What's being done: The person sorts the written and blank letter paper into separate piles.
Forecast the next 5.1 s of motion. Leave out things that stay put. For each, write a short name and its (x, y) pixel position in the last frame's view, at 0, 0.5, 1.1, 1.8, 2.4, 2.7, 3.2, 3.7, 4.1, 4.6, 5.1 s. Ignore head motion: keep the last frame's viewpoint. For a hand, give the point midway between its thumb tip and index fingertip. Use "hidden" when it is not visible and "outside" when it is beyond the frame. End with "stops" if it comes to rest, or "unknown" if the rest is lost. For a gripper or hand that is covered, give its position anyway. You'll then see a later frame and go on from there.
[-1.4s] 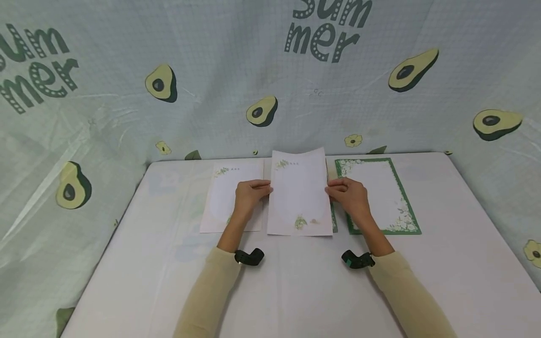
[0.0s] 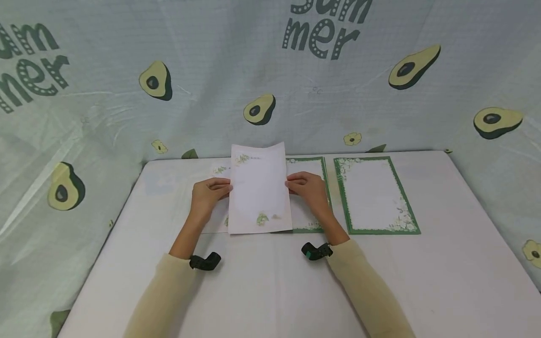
pale pink floral letter paper: (259, 190) (245, 188) (240, 187) (234, 188) (231, 191) (231, 193) (232, 192) (233, 192) (233, 194) stops
left hand: (228, 184) (214, 184) (210, 184) (204, 185) (201, 185) (201, 187) (203, 187) (201, 186) (201, 187) (206, 188) (236, 190)
right hand: (283, 180) (271, 178) (265, 179) (259, 181) (254, 185) (254, 186) (254, 187) (256, 186) (255, 187) (269, 187) (319, 187)

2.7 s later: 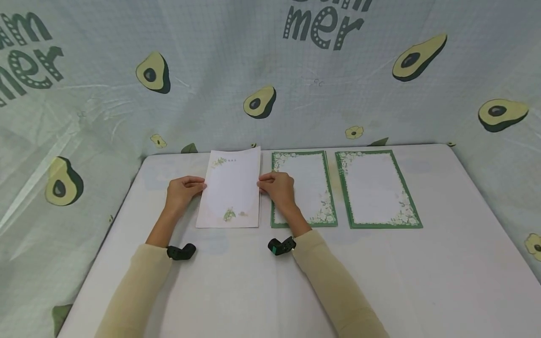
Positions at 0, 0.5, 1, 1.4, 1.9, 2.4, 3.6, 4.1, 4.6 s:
left hand: (201, 183) (202, 182) (201, 181) (201, 182) (206, 183) (236, 185) (266, 183) stops
right hand: (254, 181) (255, 182) (256, 181) (256, 182) (270, 182) (320, 182) (328, 185) stops

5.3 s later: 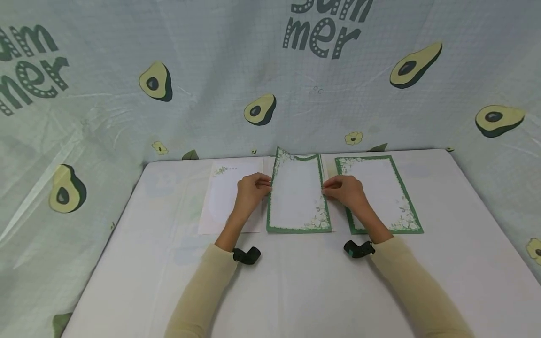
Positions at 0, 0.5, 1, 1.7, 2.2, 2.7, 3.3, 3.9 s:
green-bordered letter paper: (298, 192) (296, 186) (295, 180) (300, 177) (308, 175) (312, 174) (318, 174) (319, 174)
left hand: (268, 185) (264, 180) (261, 178) (264, 177) (272, 175) (274, 176) (281, 175) (282, 173)
right hand: (319, 189) (320, 181) (321, 175) (328, 171) (337, 169) (340, 169) (348, 169) (348, 168)

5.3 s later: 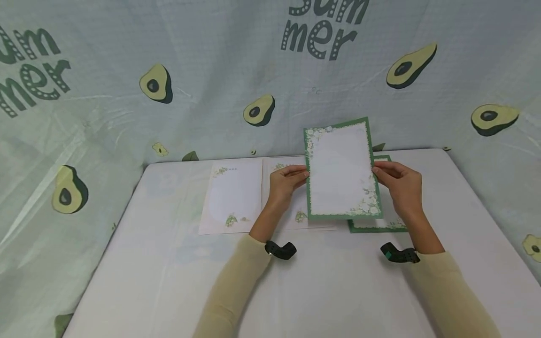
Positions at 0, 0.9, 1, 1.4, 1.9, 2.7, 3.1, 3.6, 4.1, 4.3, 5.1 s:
green-bordered letter paper: (341, 170) (367, 177) (369, 177) (372, 178) (379, 180) (383, 184) (382, 185) (381, 186) stops
left hand: (304, 170) (328, 176) (330, 177) (334, 178) (339, 181) (344, 183) stops
right hand: (371, 166) (397, 174) (399, 174) (404, 175) (411, 177) (414, 185) (414, 185) (411, 183) (407, 182) stops

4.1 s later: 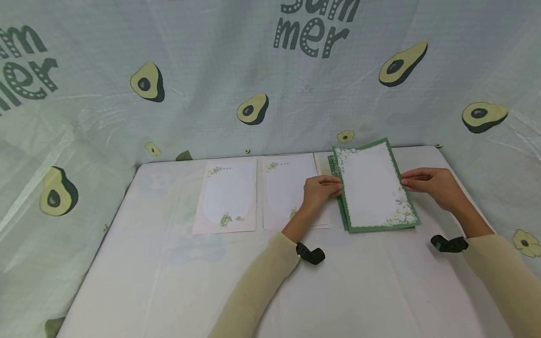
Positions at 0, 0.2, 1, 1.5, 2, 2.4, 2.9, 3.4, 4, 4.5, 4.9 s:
left hand: (338, 183) (338, 184) (337, 185) (336, 186) (335, 183) (324, 180) (301, 182) (295, 183) (278, 177) (267, 179) (263, 183)
right hand: (400, 180) (400, 180) (398, 181) (395, 181) (395, 181) (398, 177) (388, 177) (374, 180) (354, 183) (328, 188) (318, 184)

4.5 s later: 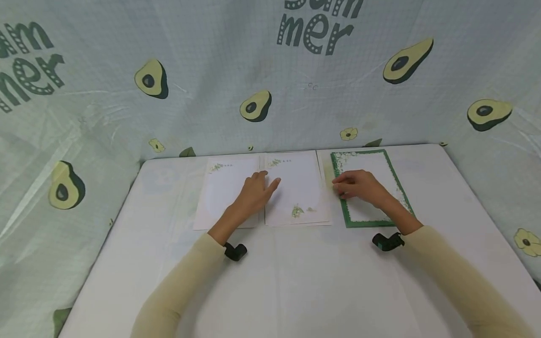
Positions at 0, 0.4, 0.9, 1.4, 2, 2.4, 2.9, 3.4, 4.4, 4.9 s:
pale pink floral letter paper: (296, 188) (296, 188) (297, 187) (298, 186) (299, 187) (299, 187) (296, 183) (295, 182) (288, 182) (282, 179)
left hand: (270, 176) (265, 181) (265, 181) (267, 178) (270, 179) (268, 178) (264, 177) (263, 177) (256, 176) (250, 177)
right hand: (331, 185) (321, 182) (320, 182) (321, 182) (319, 179) (319, 179) (320, 179) (322, 179) (315, 181) (310, 179)

